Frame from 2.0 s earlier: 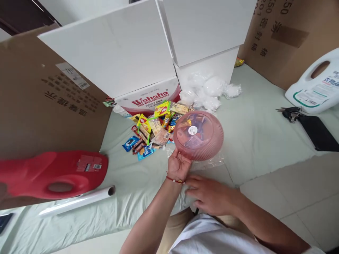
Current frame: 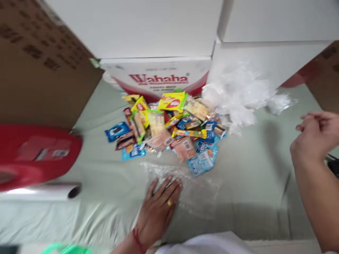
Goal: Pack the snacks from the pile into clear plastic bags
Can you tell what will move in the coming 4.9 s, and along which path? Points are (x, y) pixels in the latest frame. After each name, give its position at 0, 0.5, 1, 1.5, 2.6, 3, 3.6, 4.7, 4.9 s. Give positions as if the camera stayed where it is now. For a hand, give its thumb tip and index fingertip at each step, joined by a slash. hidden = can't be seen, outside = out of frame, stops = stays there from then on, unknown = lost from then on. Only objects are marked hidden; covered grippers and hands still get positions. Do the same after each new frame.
clear plastic wrap sheet: (185, 189) (177, 187) (190, 188) (207, 207) (198, 213) (200, 221) (204, 225) (196, 242) (190, 242)
left hand: (171, 201)/(183, 188) (156, 210)/(160, 201) (146, 202)/(148, 197) (117, 192)/(121, 187) (156, 211)/(160, 202) (160, 218)/(164, 210) (165, 227)/(169, 217) (176, 223)/(174, 209) (171, 217)/(169, 208)
right hand: (307, 119)/(306, 111) (197, 194)/(190, 188) (176, 204)/(175, 198) (184, 206)/(185, 202) (178, 219)/(176, 218) (170, 228)/(171, 217) (168, 224)/(172, 215) (175, 227)/(173, 221) (186, 219)/(185, 215)

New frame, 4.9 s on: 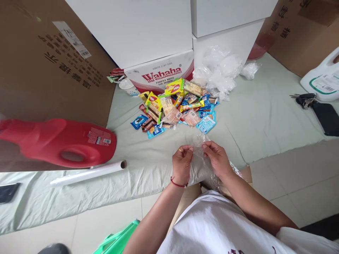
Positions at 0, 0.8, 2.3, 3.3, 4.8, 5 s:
clear plastic wrap sheet: (211, 164) (190, 151) (190, 154) (194, 158) stops
pair of long yellow snack bars: (192, 105) (192, 105) (192, 105) (192, 105) (189, 141) (186, 151)
right hand: (204, 145)/(202, 148) (216, 131)/(218, 134) (222, 160)/(222, 165) unknown

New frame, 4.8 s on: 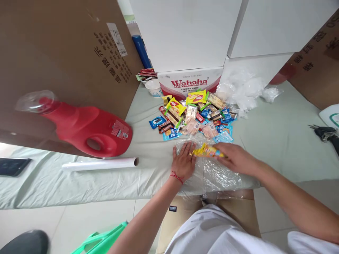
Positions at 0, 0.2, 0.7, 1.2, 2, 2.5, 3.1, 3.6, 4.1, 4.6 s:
pair of long yellow snack bars: (208, 151) (201, 160) (208, 160) (203, 158) (201, 167) (204, 168) stops
green-edged wafer packet: (173, 118) (173, 118) (173, 118) (173, 118) (173, 118) (173, 118) (209, 111) (195, 116) (196, 118) (196, 124)
yellow snack packet with red logo: (176, 107) (176, 107) (176, 107) (176, 107) (176, 107) (173, 105) (175, 116) stops
left hand: (194, 155)/(196, 143) (190, 153)/(192, 141) (188, 152)/(191, 147) (186, 150)/(192, 147) (187, 151)/(192, 146) (189, 151)/(192, 147) (190, 152)/(193, 147) stops
right hand: (216, 153)/(213, 149) (208, 165)/(206, 160) (220, 161)/(216, 158) (211, 163)/(210, 158) (200, 167)/(197, 154) (170, 118)/(178, 99) (206, 112)/(209, 110) (199, 109)/(205, 102) (203, 119)/(202, 115) (224, 203)/(220, 195)

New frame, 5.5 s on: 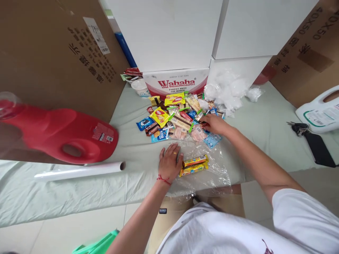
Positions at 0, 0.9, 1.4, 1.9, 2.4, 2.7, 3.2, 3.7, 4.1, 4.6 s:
clear plastic wrap sheet: (199, 169) (199, 169) (199, 169) (199, 169) (199, 169) (199, 169) (199, 169) (184, 171) (187, 161) (186, 161)
pair of long yellow snack bars: (194, 166) (194, 166) (194, 166) (194, 166) (194, 166) (194, 166) (194, 166) (188, 172) (191, 170) (194, 170)
bright red snack bar: (185, 116) (185, 116) (185, 117) (188, 112) (188, 153) (188, 159) (191, 158) (186, 161) (185, 160) (188, 162)
left hand: (181, 155)/(182, 149) (177, 153)/(182, 150) (178, 154)/(182, 149) (177, 154)/(182, 149) (177, 153)/(182, 149) (178, 154)/(182, 149) (176, 153)/(182, 150) (169, 147)/(181, 147) (172, 178)/(163, 161) (166, 169)/(164, 173)

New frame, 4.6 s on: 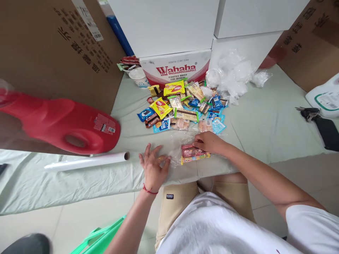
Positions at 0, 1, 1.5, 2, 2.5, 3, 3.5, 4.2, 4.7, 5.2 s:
clear plastic wrap sheet: (190, 149) (195, 147) (199, 145) (195, 148) (196, 151) stops
pair of long yellow snack bars: (195, 158) (195, 158) (195, 158) (195, 158) (186, 159) stops
dark red snack bar: (193, 152) (193, 152) (193, 152) (193, 152) (184, 155) (186, 155) stops
bright red snack bar: (189, 147) (189, 147) (189, 147) (189, 147) (182, 148) (185, 148) stops
left hand: (169, 157)/(168, 161) (191, 154)/(193, 146) (190, 152)/(191, 146) (189, 153)/(192, 146) (184, 142)/(180, 143) (164, 139)/(163, 139) (178, 146)/(170, 147) (170, 145)/(161, 147) (163, 153)/(156, 154) (174, 159)/(168, 157)
right hand: (194, 144)/(198, 148) (201, 141)/(201, 143) (193, 131)/(194, 127) (190, 138)/(190, 140) (191, 144)/(190, 145) stops

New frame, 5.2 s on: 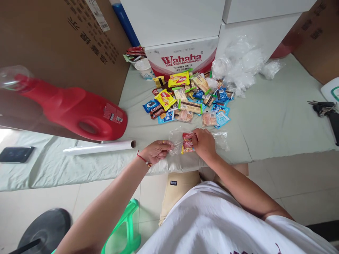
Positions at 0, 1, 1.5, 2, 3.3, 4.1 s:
clear plastic wrap sheet: (196, 142) (195, 141) (197, 144) (198, 144) (206, 142) (192, 138)
pair of long yellow snack bars: (187, 149) (197, 149) (188, 150) (188, 150) (204, 147) hidden
dark red snack bar: (188, 145) (195, 144) (194, 144) (193, 146) (205, 142) hidden
bright red snack bar: (188, 136) (191, 138) (196, 139) (195, 139) (198, 136) (191, 135)
left hand: (177, 148)/(172, 146) (191, 147)/(193, 145) (165, 139)/(168, 137) (182, 149)/(178, 153) (196, 147)/(199, 139) (197, 148)/(200, 142)
right hand: (194, 134)/(193, 136) (195, 135)/(191, 136) (197, 154)/(185, 150) (195, 155)/(184, 152) (222, 146)/(222, 145) (199, 138)/(197, 139)

